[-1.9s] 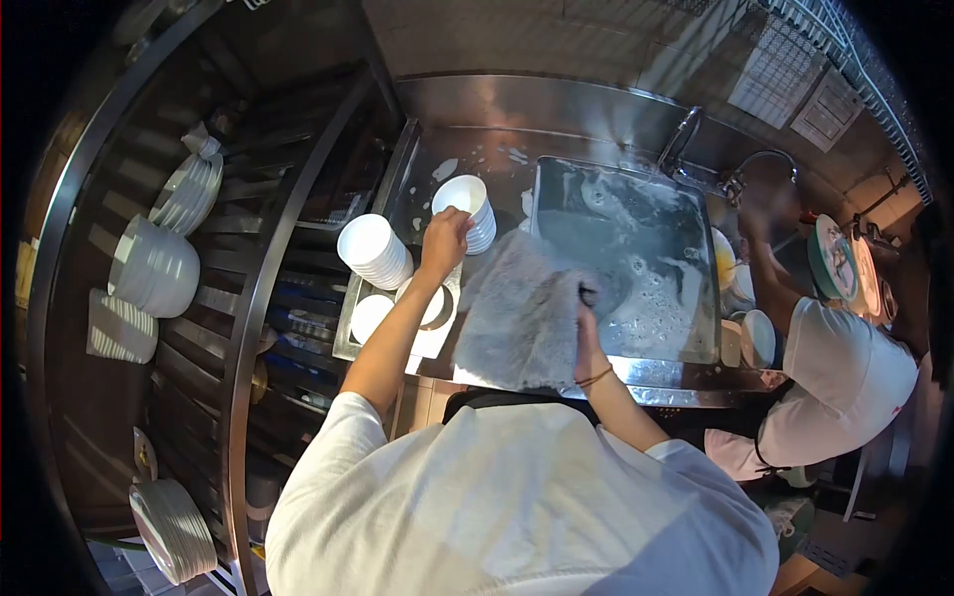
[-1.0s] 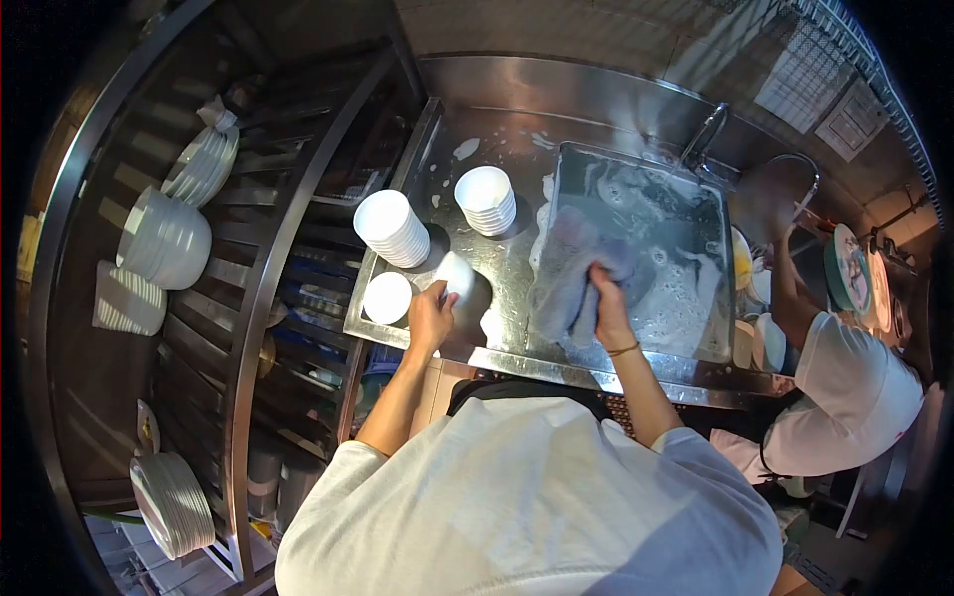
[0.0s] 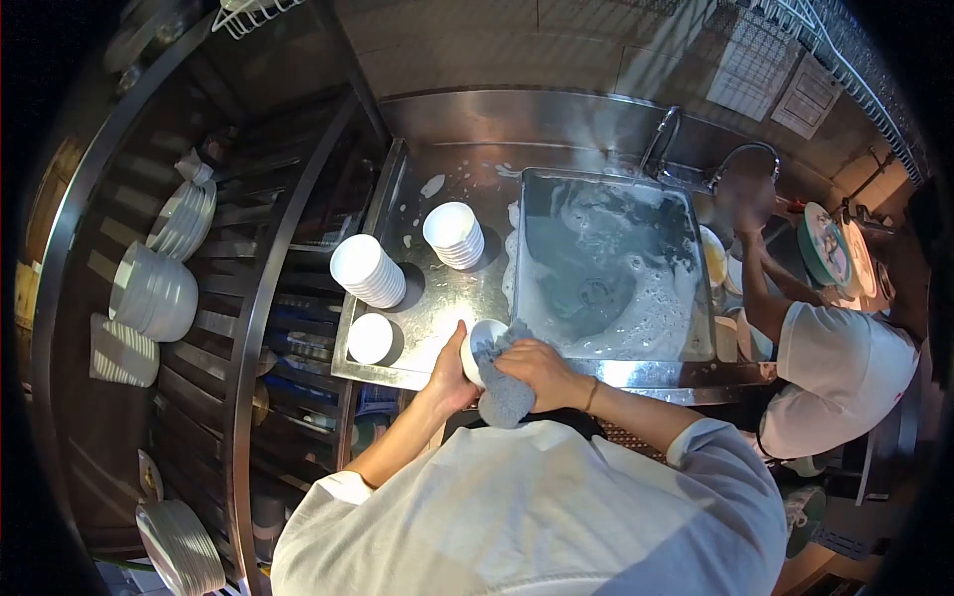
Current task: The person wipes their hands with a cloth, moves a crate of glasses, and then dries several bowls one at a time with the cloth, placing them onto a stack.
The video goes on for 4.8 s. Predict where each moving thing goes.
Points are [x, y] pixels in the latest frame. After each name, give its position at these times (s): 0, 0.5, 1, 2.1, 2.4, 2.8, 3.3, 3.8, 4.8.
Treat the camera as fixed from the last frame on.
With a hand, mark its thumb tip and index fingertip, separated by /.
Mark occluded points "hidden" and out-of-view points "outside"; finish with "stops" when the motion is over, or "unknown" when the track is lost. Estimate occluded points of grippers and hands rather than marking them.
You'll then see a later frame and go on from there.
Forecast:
grey cloth: [505, 387] [493, 377] [544, 316] [605, 302] [574, 290] [519, 298] [528, 316] [557, 328] [480, 368]
small white bowl: [483, 352] [471, 337] [495, 331] [456, 222] stops
small white bowl: [356, 259] [356, 259] [356, 259] [356, 259] [356, 259] [356, 259] [356, 259] [349, 258] [456, 334]
left hand: [465, 315]/[500, 321] [462, 303]/[494, 304] [478, 330]/[491, 325] [447, 211]/[448, 210] [443, 206]/[436, 198] [492, 264]/[480, 250] [465, 273]/[458, 268] [359, 271]/[361, 263] [447, 287]/[481, 288]
right hand: [520, 397]/[499, 359] [494, 354]/[494, 333] [532, 293]/[524, 280] [647, 292]/[630, 280] [622, 278]/[599, 268] [573, 283]/[548, 283] [582, 287]/[552, 277] [608, 284]/[569, 271] [485, 367]/[471, 334]

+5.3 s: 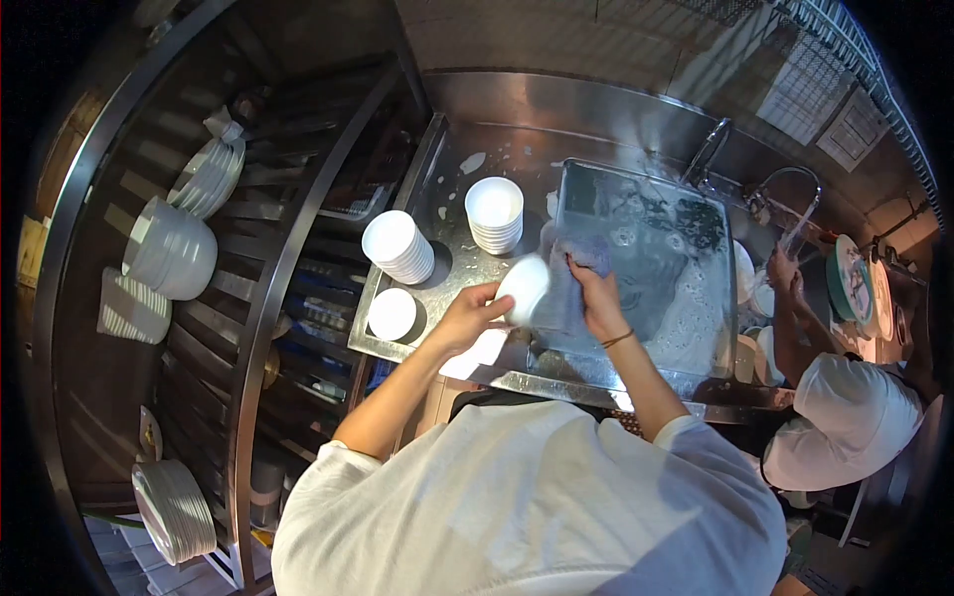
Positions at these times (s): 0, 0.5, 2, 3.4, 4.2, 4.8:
grey cloth: [569, 279] [582, 313] [510, 355] [534, 338] [522, 284] [516, 342]
small white bowl: [523, 289] [494, 199] [489, 203] hidden hidden hidden
small white bowl: [389, 237] [389, 237] [480, 326] [491, 191] stops
small white bowl: hidden hidden [388, 242] [388, 242] [440, 239] [499, 308]
left hand: [513, 291]/[521, 291] [499, 220]/[499, 218] [470, 276]/[506, 286] [496, 214]/[493, 215] [451, 268]/[450, 269] [490, 271]/[520, 272]
right hand: [561, 271]/[556, 262] [619, 293]/[601, 281] [523, 361]/[499, 324] [580, 316]/[558, 309] [539, 284]/[529, 270] [522, 336]/[517, 310]

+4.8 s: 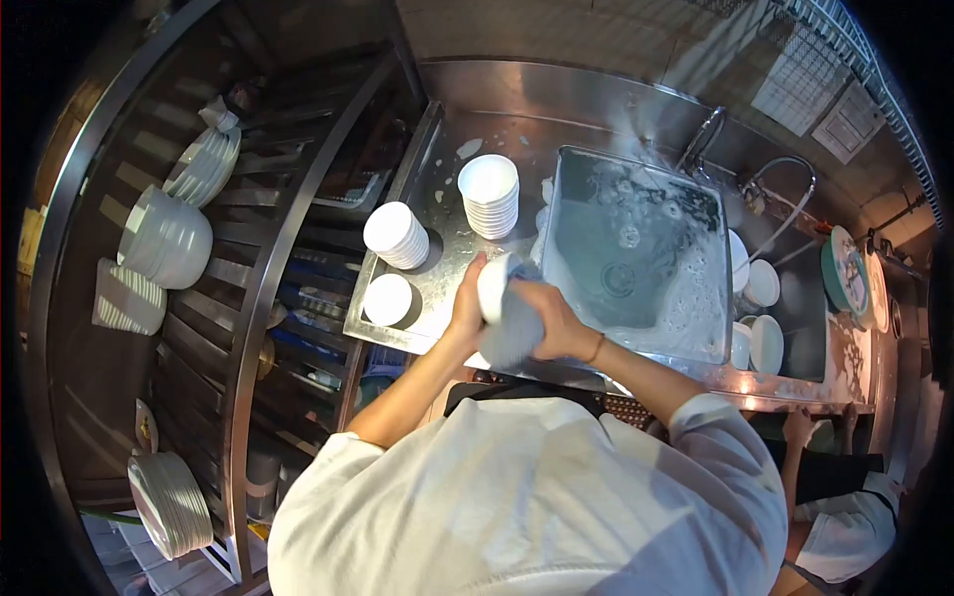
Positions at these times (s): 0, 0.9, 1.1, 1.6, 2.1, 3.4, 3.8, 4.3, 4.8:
grey cloth: [513, 322] [560, 334] [554, 249] [566, 254] [524, 188] [492, 269] [494, 343] [507, 293] [529, 246]
small white bowl: [496, 288] [517, 338] [509, 266] [486, 170] [488, 175] [478, 175] stops
small white bowl: [389, 228] [389, 228] [389, 228] [389, 228] [389, 228] [467, 246] [465, 318] [482, 271] [501, 182]
left hand: [487, 251]/[516, 253] [499, 295]/[522, 304] [492, 269]/[506, 267] [491, 191]/[487, 186] [468, 157]/[476, 156] [452, 267]/[458, 259] [457, 273]/[488, 277] [485, 246]/[496, 235] [501, 210]/[501, 208]
right hand: [519, 317]/[514, 290] [534, 302]/[524, 300] [541, 260]/[543, 242] [605, 234]/[589, 226] [532, 167]/[525, 167] [509, 245]/[494, 241] [504, 344]/[488, 318] [502, 275]/[493, 258] [537, 263]/[533, 246]

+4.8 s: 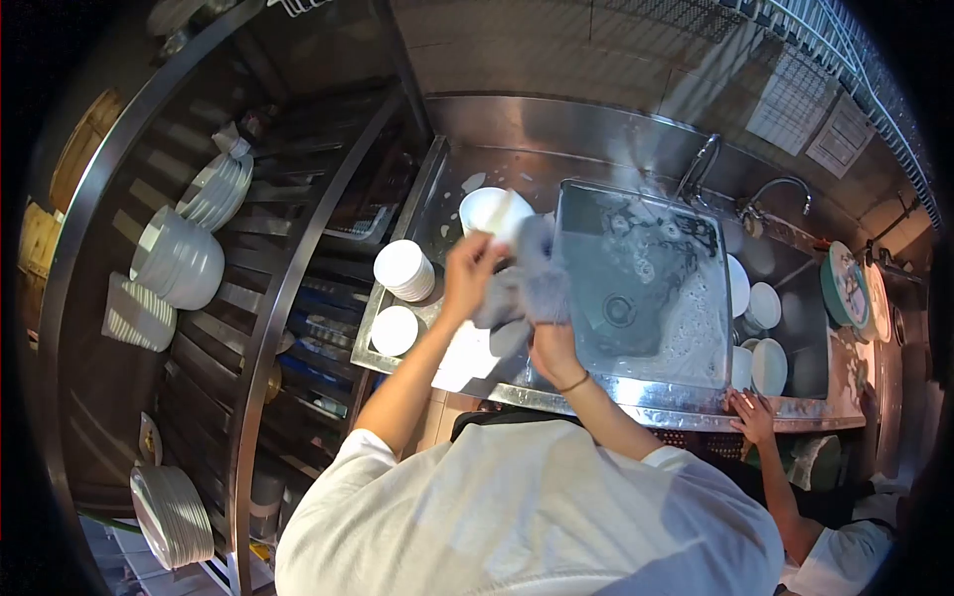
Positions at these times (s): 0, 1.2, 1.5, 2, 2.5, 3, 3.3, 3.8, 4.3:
grey cloth: [531, 280] [532, 307] [536, 361] [548, 357] [598, 271] [553, 315] [601, 327] [516, 304] [511, 356]
small white bowl: [504, 219] [489, 206] [489, 206] [489, 206] [489, 206] hidden hidden hidden hidden
small white bowl: [398, 264] [512, 289] [509, 332] [544, 319] [548, 278] [489, 199] stops
small white bowl: hidden [402, 265] [402, 265] [402, 265] [402, 265] [402, 265] [401, 266] [417, 267] [483, 332]
left hand: [503, 246]/[503, 244] [493, 312]/[498, 314] [509, 293]/[536, 309] [541, 289]/[561, 289] [534, 302]/[534, 297] [483, 224]/[491, 214] [419, 272]/[413, 264] [427, 279]/[426, 276] [472, 283]/[509, 297]
right hand: [538, 297]/[534, 280] [533, 297]/[522, 295] [542, 370]/[535, 339] [548, 343]/[551, 323] [576, 286]/[584, 270] [611, 292]/[584, 286] [650, 313]/[629, 303] [525, 304]/[516, 296] [515, 363]/[501, 340]

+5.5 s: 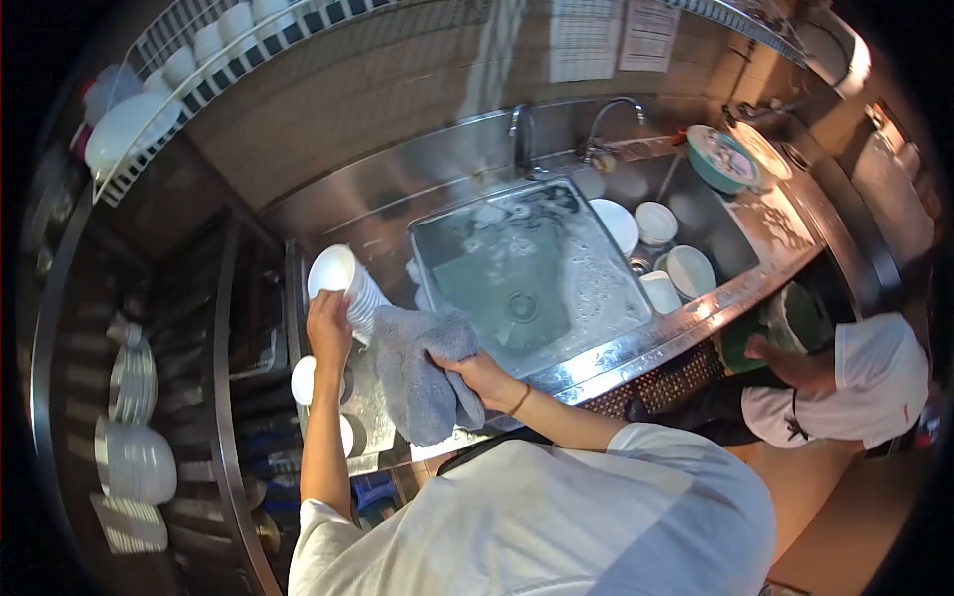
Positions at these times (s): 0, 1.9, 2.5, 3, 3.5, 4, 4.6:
grey cloth: [422, 370] [431, 399] [478, 393] [419, 398] [493, 344] [415, 379] [431, 417]
small white bowl: [307, 380] [404, 400] [443, 412] [326, 280] [334, 282] stops
small white bowl: hidden [313, 383] [313, 383] [313, 383] [314, 383] [361, 365] [407, 386]
left hand: [347, 298]/[349, 292] [397, 382]/[409, 366] [419, 404]/[432, 398] [338, 300]/[336, 295] [326, 382]/[320, 381] [364, 389]/[363, 382] [387, 377]/[408, 364]
right hand: [435, 351]/[428, 334] [423, 398]/[419, 384] [450, 372]/[440, 367] [440, 365]/[425, 361] [528, 305]/[506, 307] [414, 369]/[408, 363] [430, 418]/[412, 387]

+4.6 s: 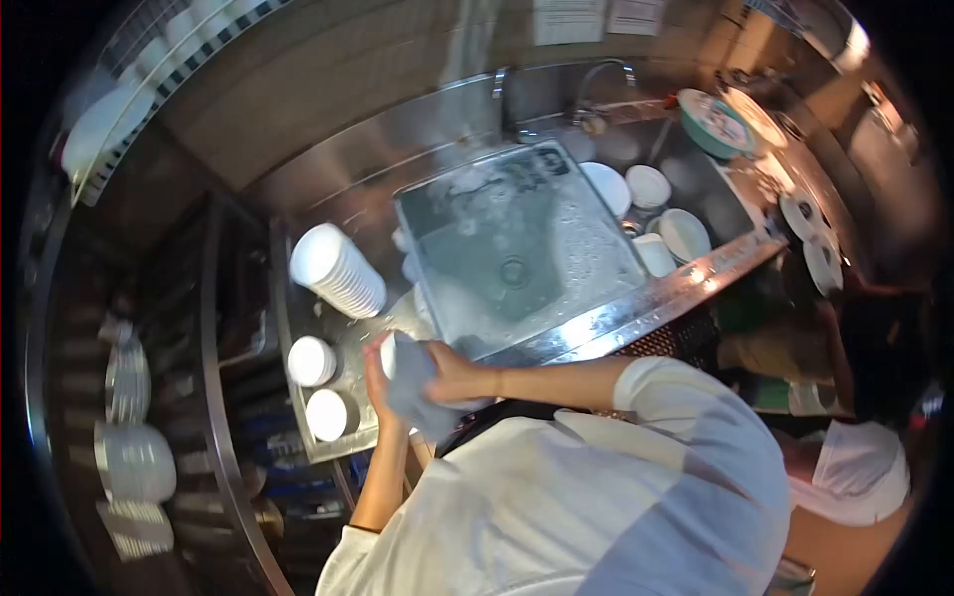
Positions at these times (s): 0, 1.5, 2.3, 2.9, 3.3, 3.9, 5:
grey cloth: [420, 389] [485, 315] [422, 351] [435, 398] [460, 363] [421, 302] [464, 319]
small white bowl: [395, 358] [313, 252] [313, 252] [313, 252] [313, 252] [313, 252] hidden
small white bowl: [309, 361] [309, 359] [356, 339] [409, 359] [415, 366] [393, 282] [318, 244]
left hand: [373, 350]/[395, 335] [322, 352]/[308, 344] [369, 365]/[368, 361] [393, 360]/[418, 347] [395, 360]/[410, 343] [383, 326]/[379, 322] [324, 361]/[323, 359]
right hand: [419, 390]/[399, 359] [513, 278]/[491, 283] [422, 336]/[422, 323] [435, 386]/[427, 373] [433, 333]/[420, 336] [427, 296]/[409, 285] [500, 275]/[477, 274]

